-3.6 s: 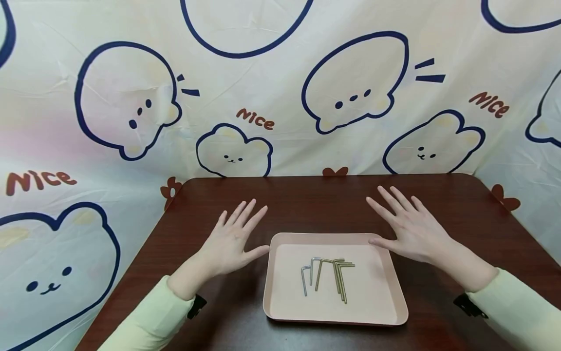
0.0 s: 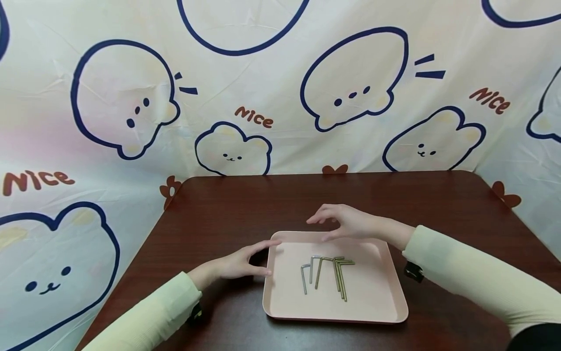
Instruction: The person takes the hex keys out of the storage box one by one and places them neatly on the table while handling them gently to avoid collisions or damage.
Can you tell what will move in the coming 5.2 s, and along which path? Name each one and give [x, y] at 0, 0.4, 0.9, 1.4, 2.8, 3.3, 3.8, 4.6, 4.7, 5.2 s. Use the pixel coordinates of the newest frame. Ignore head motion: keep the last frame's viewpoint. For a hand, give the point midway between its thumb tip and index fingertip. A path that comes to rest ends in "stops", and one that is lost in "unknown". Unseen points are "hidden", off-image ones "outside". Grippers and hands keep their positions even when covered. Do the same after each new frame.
small silver hex key: [303, 278] [303, 278] [303, 278] [303, 278] [302, 280] [302, 277] [302, 274] [302, 242] [302, 238] [305, 223]
right hand: [308, 233] [296, 243] [291, 258] [296, 266] [296, 269] [297, 266] [295, 264] [295, 234] [294, 229] [297, 215]

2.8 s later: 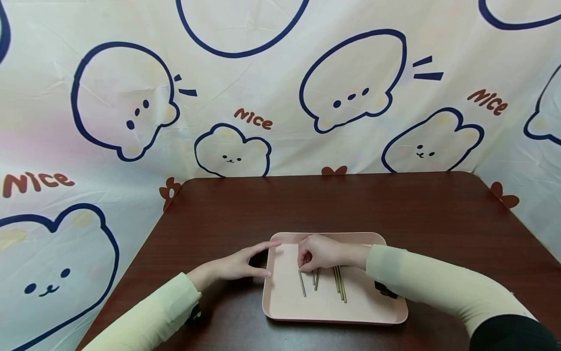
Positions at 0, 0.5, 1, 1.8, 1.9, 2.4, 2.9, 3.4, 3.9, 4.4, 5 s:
small silver hex key: [302, 281] [301, 278] [302, 275] [302, 243] [302, 239] [304, 224] [303, 210] [301, 211] [302, 218] [303, 219] [305, 222]
right hand: [295, 271] [296, 267] [295, 265] [295, 235] [294, 230] [296, 216] [297, 202] [295, 202] [295, 210] [298, 211] [299, 214]

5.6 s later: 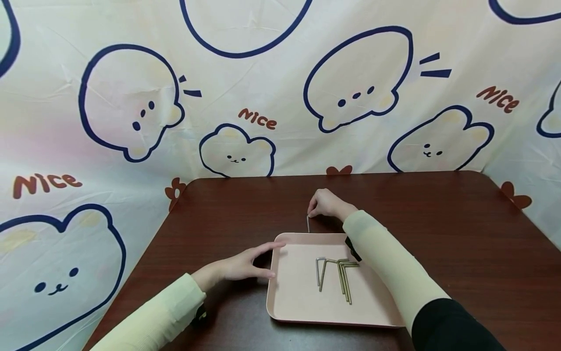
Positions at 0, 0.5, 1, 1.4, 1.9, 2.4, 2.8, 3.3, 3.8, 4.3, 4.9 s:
right hand: [303, 216] [304, 215] [303, 208] [307, 205] [314, 204] [312, 214] [312, 220] [313, 227] [314, 238] [313, 253] [312, 263]

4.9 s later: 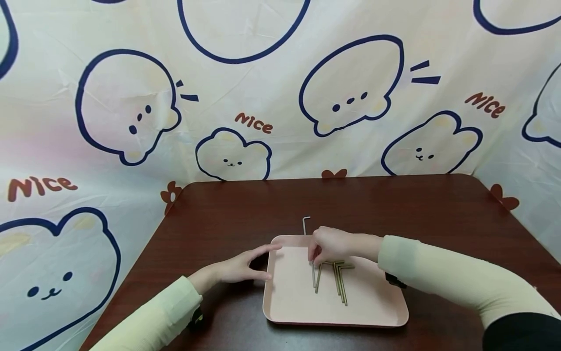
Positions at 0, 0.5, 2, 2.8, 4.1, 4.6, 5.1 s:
small silver hex key: [314, 273] [303, 271] [304, 279] [304, 276] [310, 246] [313, 234] [318, 220]
right hand: [308, 265] [300, 263] [297, 269] [297, 265] [302, 237] [306, 224] [310, 211]

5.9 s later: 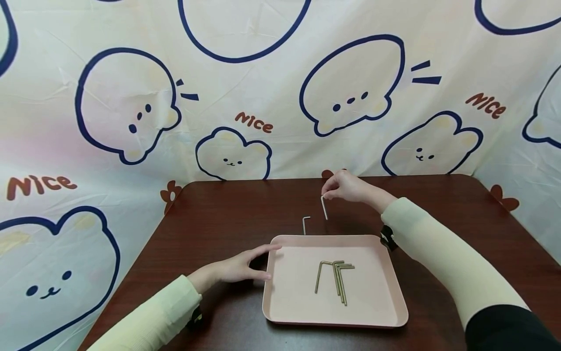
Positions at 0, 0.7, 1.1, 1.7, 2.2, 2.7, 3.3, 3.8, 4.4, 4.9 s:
small silver hex key: [323, 207] [322, 211] [320, 218] [316, 224] stops
right hand: [318, 198] [317, 203] [316, 209] [312, 216] [310, 217] [315, 210] [319, 202] [319, 206] [323, 217] [322, 230]

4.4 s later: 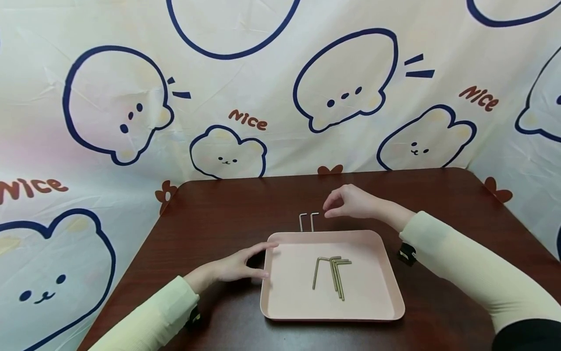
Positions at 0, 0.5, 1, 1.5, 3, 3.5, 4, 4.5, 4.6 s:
brass-colored hex key: [316, 271] [316, 271] [316, 271] [316, 271] [317, 276] [321, 273] [323, 256] [324, 236] [323, 231]
right hand: [319, 214] [318, 227] [313, 242] [310, 252] [314, 264] [313, 259] [315, 244] [315, 225] [315, 220]

